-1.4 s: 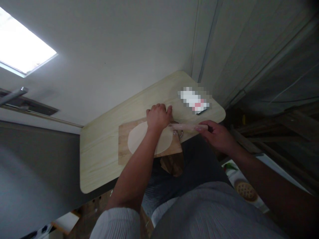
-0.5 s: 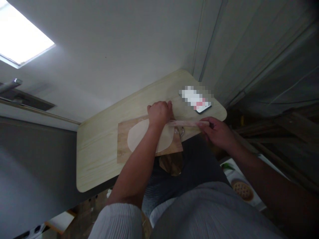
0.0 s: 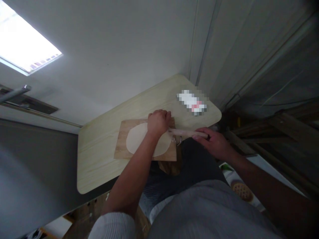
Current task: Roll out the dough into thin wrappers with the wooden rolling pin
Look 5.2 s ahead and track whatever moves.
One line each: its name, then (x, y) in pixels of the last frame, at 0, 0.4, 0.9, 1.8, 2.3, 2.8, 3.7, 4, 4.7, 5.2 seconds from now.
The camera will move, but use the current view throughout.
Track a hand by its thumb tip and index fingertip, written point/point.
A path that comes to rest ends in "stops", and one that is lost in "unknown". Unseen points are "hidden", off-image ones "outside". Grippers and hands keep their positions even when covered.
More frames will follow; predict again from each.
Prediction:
wooden rolling pin: (182, 133) (182, 137) (183, 133) (184, 130) (183, 130) (184, 127) (184, 137) (184, 134) (165, 137) (166, 134)
left hand: (169, 112)/(167, 118) (169, 119)/(168, 120) (170, 115)/(167, 117) (170, 113)/(167, 116) (169, 115)/(167, 116) (170, 113)/(167, 115) (171, 121)/(169, 123) (172, 116)/(169, 121) (150, 119)/(151, 121) (154, 117)/(152, 121)
right hand: (194, 136)/(195, 134) (194, 143)/(194, 139) (194, 138)/(194, 136) (195, 133)/(196, 133) (194, 135)/(196, 135) (195, 130)/(197, 131) (195, 142)/(196, 142) (196, 135)/(198, 140) (179, 139)/(178, 140) (180, 135)/(181, 134)

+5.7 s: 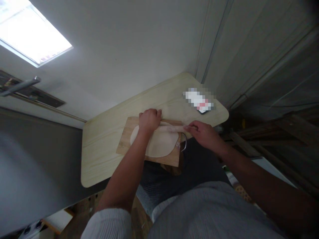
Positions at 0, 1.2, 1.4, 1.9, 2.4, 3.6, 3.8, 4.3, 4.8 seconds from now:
wooden rolling pin: (171, 128) (185, 135) (188, 131) (185, 136) (169, 155) (166, 152) (167, 148) (171, 148) (169, 147)
left hand: (160, 110)/(157, 117) (152, 141)/(150, 132) (154, 143)/(154, 133) (147, 142)/(144, 133) (137, 139)/(140, 132) (151, 136)/(150, 128) (150, 132)/(149, 125) (155, 140)/(154, 133) (156, 135)/(153, 127)
right hand: (185, 127)/(188, 131) (198, 149)/(202, 152) (200, 145)/(203, 147) (197, 149)/(199, 150) (186, 163)/(192, 162) (179, 141)/(181, 139) (178, 134)/(180, 134) (178, 140)/(187, 143) (181, 138)/(182, 138)

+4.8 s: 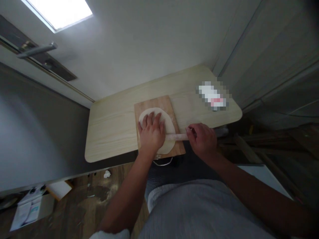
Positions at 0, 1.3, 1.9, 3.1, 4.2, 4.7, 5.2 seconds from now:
wooden rolling pin: (174, 137) (184, 130) (183, 129) (184, 132) (179, 130) (179, 125) (174, 121)
left hand: (164, 123)/(161, 115) (146, 127)/(146, 122) (156, 134)/(148, 123) (165, 119)/(163, 112) (150, 111)/(150, 109) (162, 113)/(158, 107) (159, 105)/(156, 102)
right hand: (188, 129)/(189, 130) (194, 123)/(202, 132) (197, 124)/(203, 135) (190, 132)/(192, 127) (186, 121)/(194, 124) (183, 118)/(192, 121) (184, 109)/(188, 112)

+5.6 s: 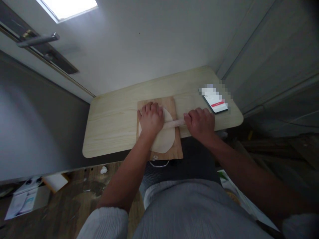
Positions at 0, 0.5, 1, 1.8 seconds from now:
left hand: (161, 108)/(158, 105) (163, 118)/(161, 112) (161, 115)/(160, 109) (160, 101)/(158, 100)
right hand: (186, 115)/(190, 118) (188, 129)/(191, 123) (177, 140)/(181, 122) (173, 121)/(177, 109)

